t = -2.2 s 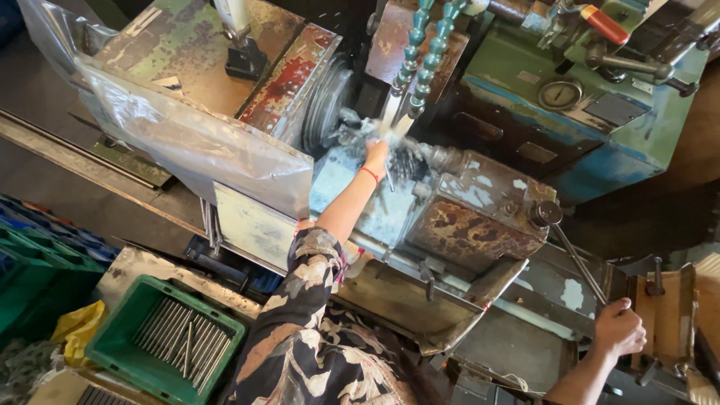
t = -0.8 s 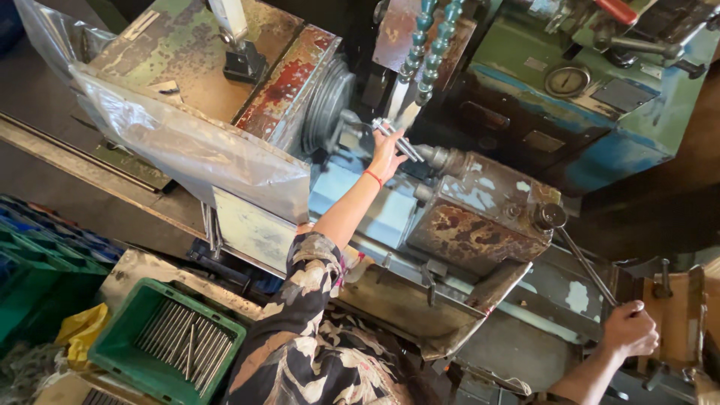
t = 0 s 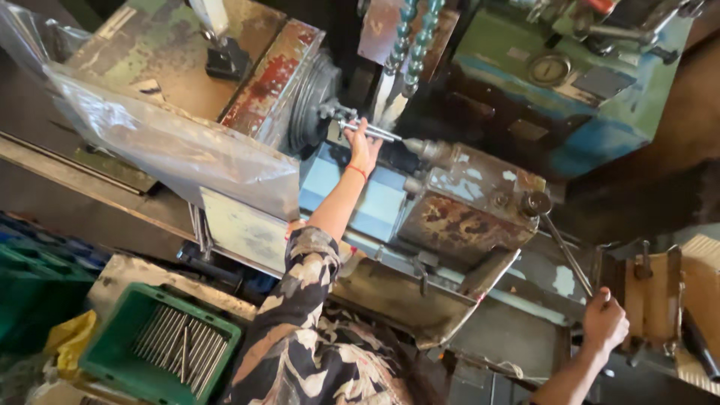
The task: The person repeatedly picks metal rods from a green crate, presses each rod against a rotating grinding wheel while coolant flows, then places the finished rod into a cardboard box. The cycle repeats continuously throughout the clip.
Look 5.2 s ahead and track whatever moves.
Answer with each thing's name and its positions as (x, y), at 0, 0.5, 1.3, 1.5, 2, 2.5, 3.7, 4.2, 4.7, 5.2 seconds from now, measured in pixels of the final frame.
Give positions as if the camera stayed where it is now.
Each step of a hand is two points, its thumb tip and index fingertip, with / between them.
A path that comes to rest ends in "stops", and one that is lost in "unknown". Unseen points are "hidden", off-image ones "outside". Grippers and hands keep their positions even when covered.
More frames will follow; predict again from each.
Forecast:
long steel tailstock lever: (568, 258) (570, 258) (581, 269) stops
steel rod: (367, 133) (362, 133) (292, 226) (233, 269) (171, 344) outside (176, 384) (175, 393) stops
small metal ring clamp (drive dog): (343, 124) (342, 126) (298, 209) (242, 255) (186, 323) (140, 375) (237, 345) (252, 367) (269, 379) (263, 379)
small metal hex key: hidden hidden hidden hidden (214, 325) (180, 349) (259, 351) (275, 373) (290, 388) (284, 384)
left hand: (364, 112)/(353, 110) (363, 112)/(351, 110) (317, 214)/(313, 224) (263, 248)/(256, 260) (201, 305)/(200, 327) (147, 364)/(135, 387) (186, 381)/(193, 367) outside outside outside
right hand: (605, 277)/(602, 295) (604, 289)/(604, 298) (480, 374)/(473, 369) (458, 364)/(453, 355) (222, 319)/(222, 331) (181, 341)/(177, 349) (261, 353)/(267, 347) (272, 374)/(277, 368) (288, 389)/(293, 382) (281, 386)/(286, 376)

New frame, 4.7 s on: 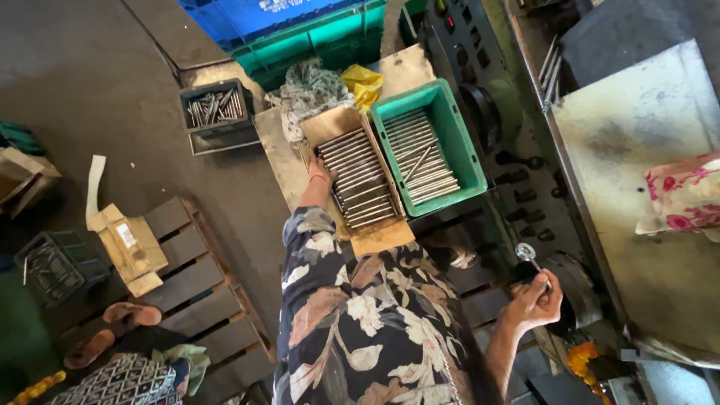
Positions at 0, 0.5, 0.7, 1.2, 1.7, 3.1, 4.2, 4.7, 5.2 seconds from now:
steel rod: hidden hidden (377, 182) (460, 221) (490, 235) (523, 276) (457, 154) (688, 196) outside
small metal ring clamp (drive dog): (524, 252) (511, 246) (499, 228) (498, 200) (491, 231) (580, 256) (466, 148) (698, 186) hidden
small metal hex key: (540, 273) (528, 265) (517, 244) (511, 222) (504, 237) (582, 303) (643, 310) hidden hidden
left hand: (331, 176)/(332, 171) (346, 186)/(342, 182) (379, 162)/(380, 162) (492, 211)/(502, 192) (495, 249)/(499, 234) (591, 276)/(585, 269) (470, 157)/(462, 144) (703, 209)/(700, 195) outside
right hand: (544, 273)/(542, 271) (530, 265)/(530, 261) (519, 248)/(521, 242) (515, 226)/(514, 218) (515, 233)/(497, 244) (564, 307)/(549, 296) (635, 306)/(640, 320) outside outside

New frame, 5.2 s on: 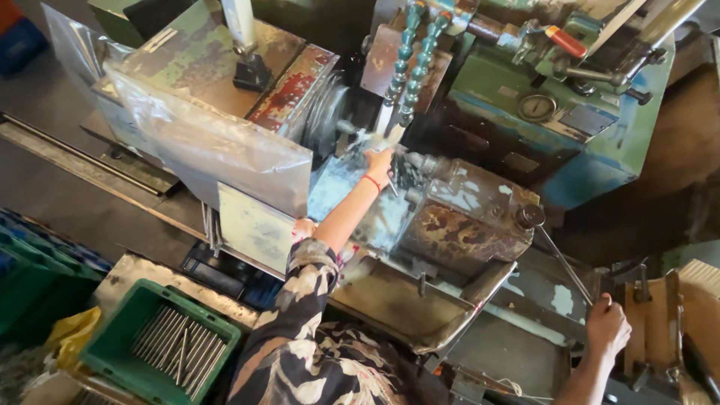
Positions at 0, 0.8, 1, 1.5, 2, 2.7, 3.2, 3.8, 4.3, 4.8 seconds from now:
long steel tailstock lever: (566, 266) (567, 267) (567, 266) (564, 269) (571, 266) (572, 267) (571, 268) (568, 272) (578, 278) (578, 278)
steel rod: hidden hidden hidden (383, 145) (384, 142) (382, 156) (375, 149) (376, 148) (374, 148) (356, 186)
steel rod: (390, 182) (390, 184) (388, 182) (385, 173) (396, 162) (389, 153) (383, 146) stops
small metal ring clamp (drive dog): hidden hidden hidden (374, 149) (388, 137) (371, 139) (364, 136) stops
small metal ring clamp (drive dog): hidden hidden hidden (362, 136) (376, 135) (362, 141) (355, 140) (353, 140) (355, 139) (359, 175)
left hand: (396, 140)/(386, 144) (384, 145)/(378, 144) (383, 142)/(377, 143) (387, 137)/(380, 133) (402, 138)/(388, 131) (393, 138)/(375, 133) (383, 132)/(364, 128) (384, 133)/(364, 127) (381, 124)/(364, 124) (375, 187)/(371, 194)
right hand: (606, 283)/(602, 305) (612, 298)/(603, 313) (613, 297)/(604, 313) (614, 301)/(598, 320) (623, 300)/(611, 311) (630, 301)/(611, 317) (622, 298)/(610, 315) (609, 301)/(600, 321) (595, 314)/(608, 312) (554, 306)/(566, 308)

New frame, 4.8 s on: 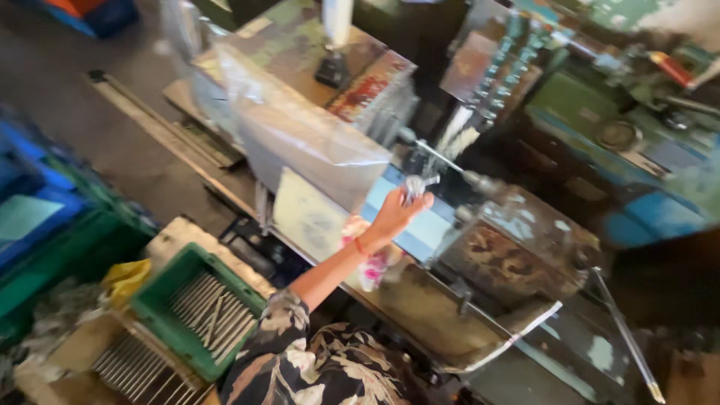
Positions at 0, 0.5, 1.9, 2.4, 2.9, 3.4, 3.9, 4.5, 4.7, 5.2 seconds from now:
steel rod: (409, 195) (262, 261) (152, 312) (229, 333) (225, 346) hidden hidden hidden hidden hidden
steel rod: hidden hidden hidden hidden hidden hidden (207, 353) (257, 364) (249, 371) (247, 360)
small metal ring clamp (drive dog): (415, 185) (265, 255) (149, 307) (217, 293) (258, 336) (278, 343) (254, 333) (272, 351) (272, 353) (267, 339)
small metal hex key: hidden hidden (179, 311) (243, 306) (281, 348) (297, 359) (277, 344) (295, 352) (300, 346) (297, 362)
left hand: (429, 199)/(423, 205) (278, 259)/(262, 256) (162, 290)/(167, 309) (242, 326)/(238, 321) (152, 368)/(156, 370) (158, 388)/(159, 389) (209, 320)/(225, 312) (269, 378)/(267, 357) (259, 385)/(256, 368) (274, 361)/(270, 353)
right hand: (593, 357)/(606, 362) (435, 293)/(437, 290) (171, 307)/(177, 300) (242, 307)/(245, 299) (278, 349)/(284, 342) (295, 363)/(300, 355) (272, 347)/(276, 338) (305, 345)/(299, 356) (311, 340)/(302, 361) (296, 359)/(300, 352)

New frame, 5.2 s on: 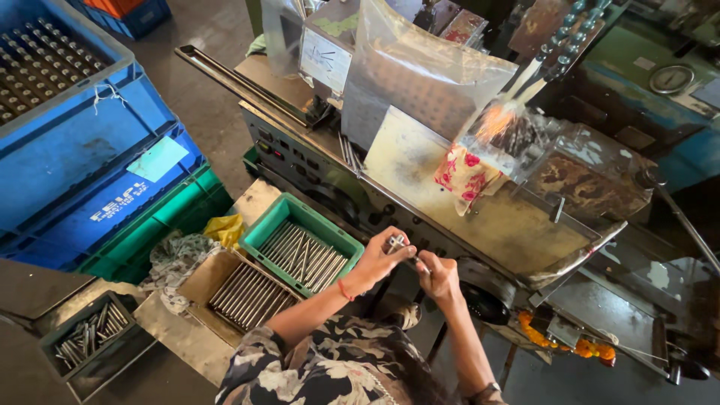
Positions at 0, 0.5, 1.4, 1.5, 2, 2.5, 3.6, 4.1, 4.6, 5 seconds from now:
steel rod: (388, 253) (395, 263) (376, 292) (366, 296) (304, 281) (413, 224) (510, 141) (507, 140) (506, 138) (505, 128)
small metal ring clamp (drive dog): (396, 242) (408, 244) (395, 256) (380, 256) (295, 261) (419, 191) hidden hidden hidden hidden
small metal hex key: (420, 262) (430, 271) (411, 272) (417, 279) (443, 297) hidden hidden hidden hidden hidden
left hand: (413, 250)/(406, 247) (421, 255)/(415, 254) (400, 259)/(397, 261) (377, 255)/(374, 259) (290, 251)/(292, 266) (419, 193)/(413, 199) (514, 100)/(499, 107) (508, 99)/(498, 106) (509, 93)/(500, 103) (506, 95)/(500, 97)
right hand: (418, 260)/(421, 254) (423, 277)/(418, 276) (407, 279)/(423, 289) (407, 278)/(425, 291) (433, 287)/(434, 300) (550, 246)/(548, 259) outside/(709, 278) outside/(710, 277) outside/(706, 283) outside/(706, 283)

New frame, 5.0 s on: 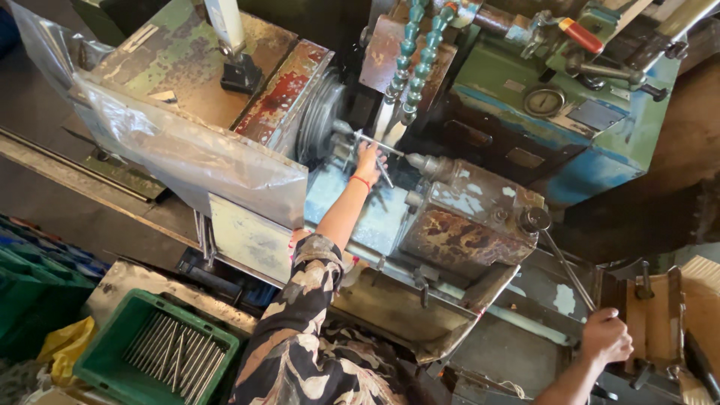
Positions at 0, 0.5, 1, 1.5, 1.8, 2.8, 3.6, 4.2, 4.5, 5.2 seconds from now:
long steel tailstock lever: (569, 270) (574, 268) (575, 268) (575, 267) (574, 267) (572, 275) (568, 294) (568, 294) (568, 294) hidden
steel rod: (381, 145) (382, 152) (382, 155) (380, 154) (374, 150) (375, 146) (397, 206) (211, 303) (180, 333) (151, 376)
steel rod: (382, 170) (390, 163) (388, 152) (387, 151) (380, 148) (382, 145) (380, 147) (380, 147) (380, 147) hidden
small metal ring clamp (drive dog): (359, 136) (371, 138) (363, 141) (364, 137) (353, 140) (354, 137) (400, 193) (213, 294) (181, 327) (154, 366)
small metal ring clamp (drive dog): hidden (384, 140) (370, 137) (370, 133) (360, 134) (359, 133) (354, 139) hidden hidden hidden
small metal hex key: hidden hidden hidden hidden hidden hidden hidden hidden (227, 338) (190, 347)
left hand: (378, 131)/(375, 131) (394, 129)/(390, 131) (392, 133)/(374, 133) (392, 135)/(373, 129) (390, 135)/(364, 128) (388, 131)/(359, 123) (418, 208)/(411, 202) (232, 292)/(227, 297) (199, 320)/(190, 335) (170, 351)/(158, 378)
right hand: (618, 302)/(605, 323) (629, 301)/(614, 318) (632, 304)/(615, 318) (634, 304)/(614, 318) (633, 303)/(616, 317) (608, 306)/(600, 325) (470, 380)/(463, 381) (428, 366)/(420, 360) (246, 334)/(240, 341) (197, 345)/(188, 351)

